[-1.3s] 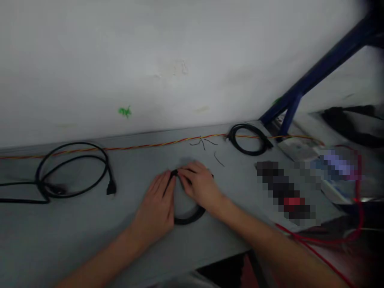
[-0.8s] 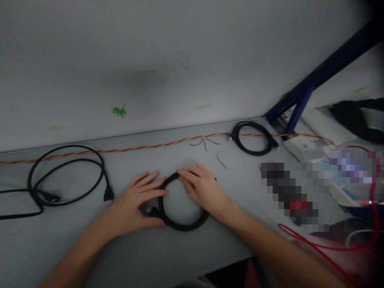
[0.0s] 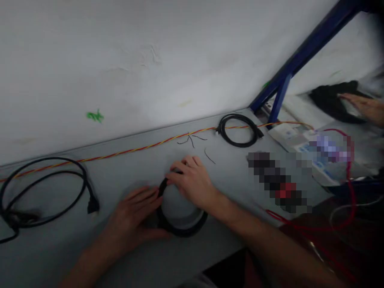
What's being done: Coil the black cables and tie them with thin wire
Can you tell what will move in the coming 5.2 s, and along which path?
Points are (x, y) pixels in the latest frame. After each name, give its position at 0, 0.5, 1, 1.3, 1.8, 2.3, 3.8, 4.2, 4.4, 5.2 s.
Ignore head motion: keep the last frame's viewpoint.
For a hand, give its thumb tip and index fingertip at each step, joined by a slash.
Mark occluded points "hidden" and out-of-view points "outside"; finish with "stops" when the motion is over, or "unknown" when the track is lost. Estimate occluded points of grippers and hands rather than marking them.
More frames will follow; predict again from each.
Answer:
coiled black cable: (182, 204) (183, 203) (176, 208) (175, 218) (175, 213) (176, 212) (170, 209) (169, 210) (170, 216) (170, 215)
thin black tie wire: (209, 157) (209, 157) (209, 157) (209, 157) (205, 159) (202, 165) (176, 174) (173, 175) (172, 182) hidden
left hand: (166, 234)/(168, 200) (178, 233)/(169, 206) (171, 236)/(167, 188) (167, 240)/(170, 189) (169, 241)/(174, 193) (179, 243)/(172, 193) (156, 194)/(166, 182) (154, 195)/(165, 181) (155, 194)/(165, 180) (156, 195)/(167, 184)
right hand: (169, 181)/(168, 177) (184, 180)/(192, 167) (171, 182)/(165, 176) (168, 181)/(160, 167) (213, 160)/(211, 159) (212, 169)/(207, 165) (187, 189)/(177, 181) (186, 184)/(176, 173) (180, 188)/(172, 178) (171, 193)/(163, 177)

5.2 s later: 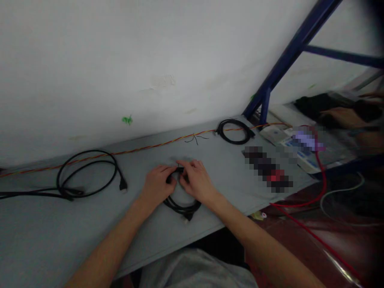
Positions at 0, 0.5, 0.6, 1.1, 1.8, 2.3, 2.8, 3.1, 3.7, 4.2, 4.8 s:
left hand: (171, 177)/(179, 169) (175, 174)/(181, 169) (175, 173)/(181, 169) (175, 174)/(181, 172) (174, 172)/(179, 169) (177, 162)/(177, 166) (176, 167)/(177, 168) (178, 170)/(179, 170) (175, 172)/(178, 173) (178, 170)/(180, 169) (179, 171)/(181, 170)
right hand: (182, 176)/(176, 163) (181, 178)/(174, 163) (181, 178)/(174, 163) (182, 167)/(178, 157) (182, 172)/(179, 172) (180, 171)/(177, 171) (181, 168)/(176, 169) stops

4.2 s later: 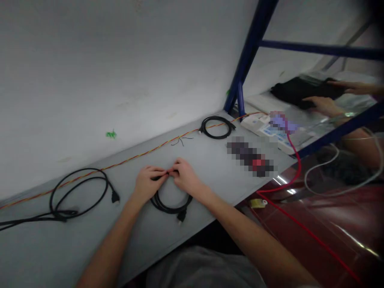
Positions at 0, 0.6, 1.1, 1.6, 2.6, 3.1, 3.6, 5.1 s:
thin black tie wire: (187, 138) (187, 138) (186, 139) (186, 153) (185, 196) (183, 195) (187, 196) (190, 195)
right hand: (172, 172)/(166, 173) (170, 173)/(167, 173) (189, 141)/(188, 138) (192, 154)/(192, 155) (199, 195)/(189, 189) (191, 194)/(186, 198) (189, 193)/(182, 172) (198, 195)/(192, 195)

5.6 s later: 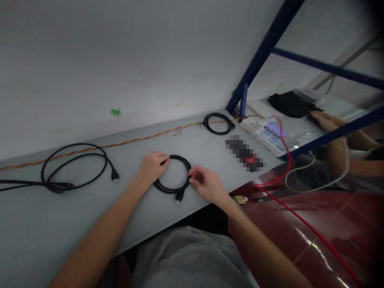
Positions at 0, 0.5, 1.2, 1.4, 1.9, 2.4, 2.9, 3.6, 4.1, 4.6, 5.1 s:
coiled black cable: (172, 174) (176, 176) (179, 171) stops
thin black tie wire: (190, 177) (191, 176) (189, 166) (189, 163) (188, 157) (188, 156) (188, 157) (188, 158) (188, 157) stops
left hand: (169, 159)/(171, 158) (168, 161)/(170, 162) (164, 165)/(165, 168) (168, 165)/(165, 167) (183, 160)/(188, 155) (181, 159)/(186, 156) (180, 162)/(185, 160) (186, 160)/(187, 159) (188, 156)/(186, 156) (186, 157)/(190, 154) (185, 160)/(189, 153)
right hand: (192, 180)/(189, 176) (192, 181)/(192, 175) (194, 165)/(191, 161) (192, 160)/(188, 156) (192, 161)/(191, 155) (191, 158)/(188, 156) (192, 158)/(188, 156) (191, 158)/(186, 156) (189, 159)/(185, 159) (190, 157)/(190, 152) (190, 158)/(190, 153)

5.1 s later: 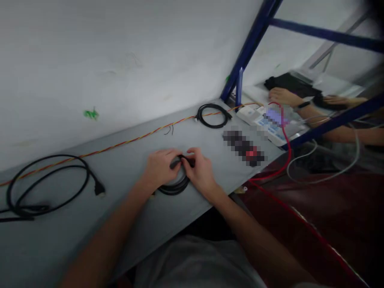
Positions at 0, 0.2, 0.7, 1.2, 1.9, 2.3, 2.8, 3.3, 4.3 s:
coiled black cable: (173, 175) (173, 175) (174, 175) (174, 175) (174, 175) (174, 173) (170, 173) (177, 178) (189, 141)
left hand: (179, 162)/(183, 154) (178, 163)/(183, 155) (179, 163)/(182, 156) (178, 162)/(183, 158) (180, 162)/(184, 159) (179, 162)/(184, 161) (148, 159)/(158, 145) (157, 197)/(169, 189) (183, 147)/(179, 144)
right hand: (184, 160)/(183, 154) (185, 161)/(180, 161) (183, 158)/(182, 157) (182, 157)/(184, 155) (183, 159)/(181, 160) (183, 159)/(182, 162) (192, 159)/(188, 156) (199, 158)/(195, 152) (214, 159)/(216, 128)

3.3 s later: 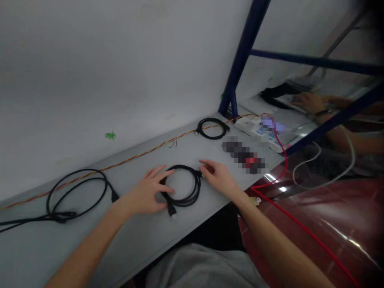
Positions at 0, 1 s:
coiled black cable: (181, 186) (186, 152)
left hand: (164, 203)/(174, 196) (181, 157)/(179, 155)
right hand: (200, 167)/(197, 162) (207, 166)/(207, 141)

